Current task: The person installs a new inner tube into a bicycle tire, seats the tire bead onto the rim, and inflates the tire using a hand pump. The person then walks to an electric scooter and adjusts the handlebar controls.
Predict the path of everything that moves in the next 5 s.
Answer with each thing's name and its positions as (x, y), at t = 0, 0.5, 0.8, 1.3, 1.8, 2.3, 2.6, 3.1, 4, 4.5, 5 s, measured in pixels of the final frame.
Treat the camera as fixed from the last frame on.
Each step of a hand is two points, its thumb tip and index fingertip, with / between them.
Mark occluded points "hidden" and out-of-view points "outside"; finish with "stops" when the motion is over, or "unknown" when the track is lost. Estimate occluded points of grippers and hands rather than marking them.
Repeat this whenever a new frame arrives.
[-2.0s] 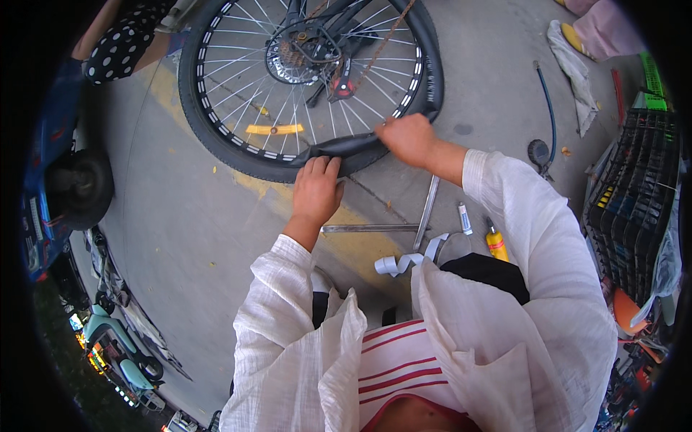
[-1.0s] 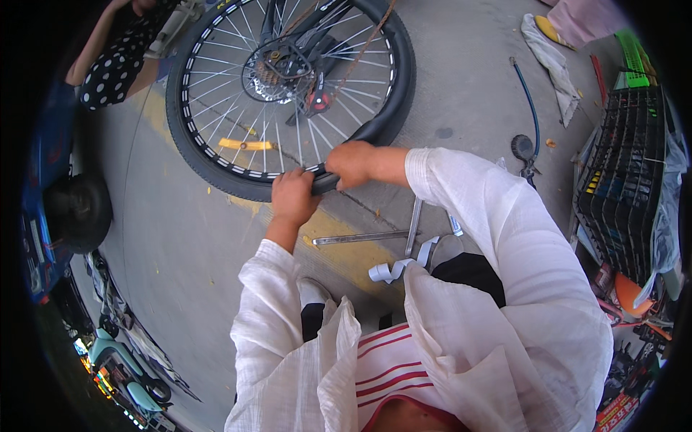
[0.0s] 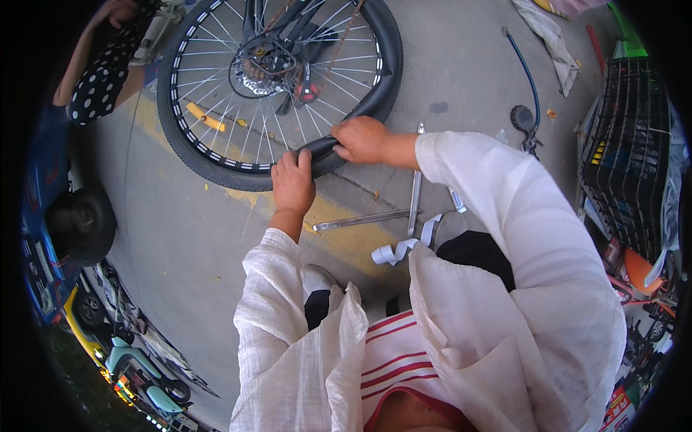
bicycle wheel with black Kenda tire: (278, 73) (296, 80) (296, 99) (295, 106) (295, 114) (298, 121) (297, 116) (304, 107) (273, 110) stops
black rubber inner tube: (369, 108) (389, 103) (380, 128) (374, 154) hidden hidden hidden hidden hidden hidden hidden
left hand: (303, 174)/(305, 152) (300, 199)/(298, 181) (300, 214)/(289, 189) (332, 207)/(320, 187) (329, 215)/(318, 193) (299, 208)/(268, 202) (273, 195)/(273, 190) (243, 195)/(230, 202) (237, 173)/(240, 163) (236, 166)/(248, 160) (229, 166)/(237, 162)
right hand: (337, 150)/(340, 139) (345, 181)/(338, 162) (375, 141)/(379, 133) (363, 157)/(372, 141) (347, 199)/(344, 180) (362, 173)/(359, 164) (391, 155)/(390, 152) (375, 190)/(373, 185) (303, 193)/(312, 181) (296, 198)/(317, 187) (302, 200)/(323, 187)

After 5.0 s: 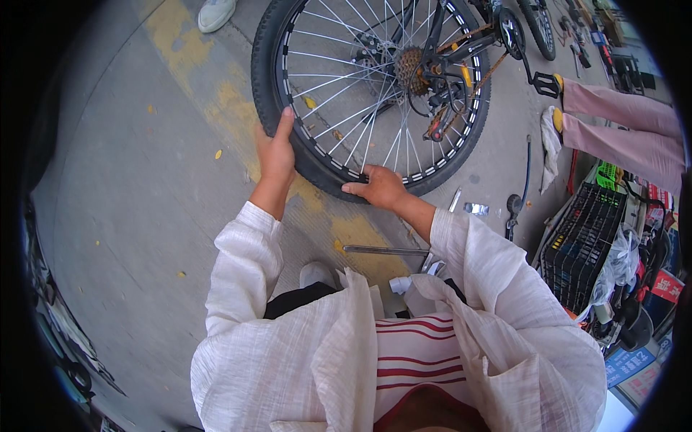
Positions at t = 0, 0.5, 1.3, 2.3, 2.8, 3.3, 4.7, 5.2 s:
left hand: (285, 106)/(284, 108) (271, 67)/(278, 75) (270, 28)/(272, 43) (270, 39)/(250, 43) (283, 120)/(291, 117) (310, 157)/(314, 145) (307, 152)/(305, 141) (308, 157)/(311, 146)
right hand: (345, 190)/(365, 183) (346, 192)/(365, 183) (348, 193)/(365, 181) (347, 191)/(365, 182) (384, 179)/(387, 171) (342, 186)/(358, 180) (368, 171)/(375, 168) (345, 189)/(368, 183)

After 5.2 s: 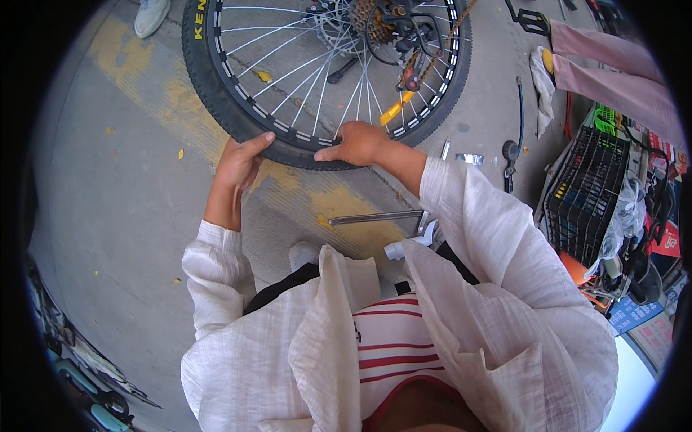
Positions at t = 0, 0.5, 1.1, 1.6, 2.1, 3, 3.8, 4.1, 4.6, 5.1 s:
bicycle wheel with black Kenda tire: (330, 30) (334, 35) (334, 31) (330, 32) (343, 28) (372, 48) (376, 65) (372, 70) (373, 75) (374, 67)
left hand: (270, 133)/(272, 119) (281, 134)/(284, 126) (293, 144)/(291, 132) (284, 143)/(285, 131) (284, 140)/(282, 126) (320, 154)/(315, 145) (332, 168)/(329, 151) (331, 166)/(327, 148) (320, 160)/(314, 147) (331, 167)/(329, 154)
right hand: (318, 159)/(345, 147) (343, 138)/(353, 131) (322, 158)/(338, 144) (338, 154)/(363, 147) (328, 158)/(355, 149) (353, 169)/(366, 149) (362, 181)/(376, 167) (353, 173)/(378, 171) (354, 172)/(372, 164) (348, 176)/(363, 173)

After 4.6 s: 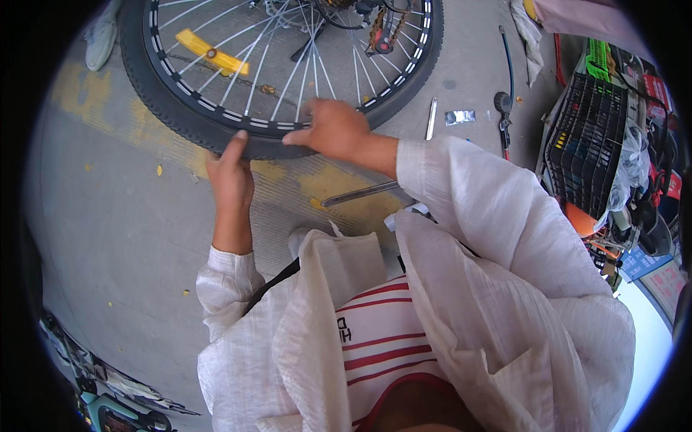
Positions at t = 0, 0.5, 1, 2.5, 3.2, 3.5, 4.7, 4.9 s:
bicycle wheel with black Kenda tire: (285, 15) (289, 8) (292, 14) (318, 38) (332, 35) (332, 34) (335, 33) (337, 23)
long metal tire lever: (368, 192) (368, 192) (368, 192) (368, 192) (368, 192) (368, 192) (379, 194) (392, 187)
left hand: (241, 134)/(234, 121) (260, 139)/(257, 124) (261, 134)/(256, 120) (299, 152)/(297, 142) (287, 139)/(287, 131) (293, 142)/(293, 135) (282, 124)/(279, 119) (288, 125)/(287, 122)
right hand: (288, 139)/(316, 124) (285, 146)/(311, 137) (286, 152)/(306, 129) (308, 152)/(332, 154) (345, 134)/(347, 127) (310, 142)/(324, 151) (410, 192)/(408, 189) (420, 192)/(414, 186)

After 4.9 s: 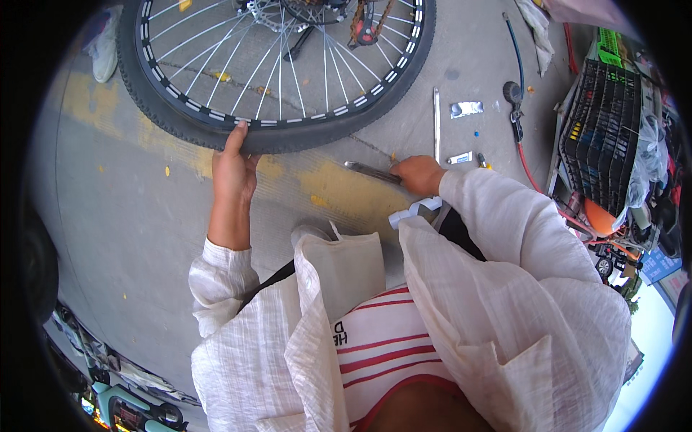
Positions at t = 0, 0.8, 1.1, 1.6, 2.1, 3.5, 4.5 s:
bicycle wheel with black Kenda tire: (280, 16) (273, 18) (269, 16) (266, 19) (262, 18) stops
long metal tire lever: (391, 178) (360, 117) (348, 90) (331, 92) (324, 107) (333, 84) (335, 154)
right hand: (403, 183)/(397, 177) (376, 130)/(366, 117) (342, 94)/(345, 90) (324, 98)/(326, 96) (315, 115)/(339, 122) (322, 92)/(324, 87) (285, 145)/(310, 165)

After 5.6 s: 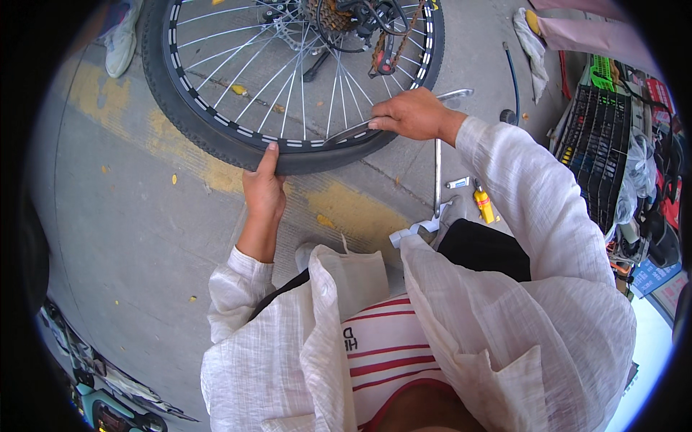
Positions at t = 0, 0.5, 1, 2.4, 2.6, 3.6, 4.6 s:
bicycle wheel with black Kenda tire: (297, 32) (294, 37) (291, 39) (323, 23) (323, 25) (301, 27) (308, 32)
long metal tire lever: (396, 117) (382, 109) (380, 108) (391, 212) stops
left hand: (271, 146)/(270, 140) (271, 147)/(271, 142) (273, 148)/(272, 140) (248, 131)/(242, 122) (267, 143)/(262, 133) (279, 150)/(281, 142) (282, 147)/(276, 140)
right hand: (373, 125)/(383, 121) (359, 122)/(369, 117) (346, 128)/(360, 121) (405, 122)/(394, 114) (363, 128)/(352, 126) (299, 124)/(294, 125) (296, 124)/(286, 127)

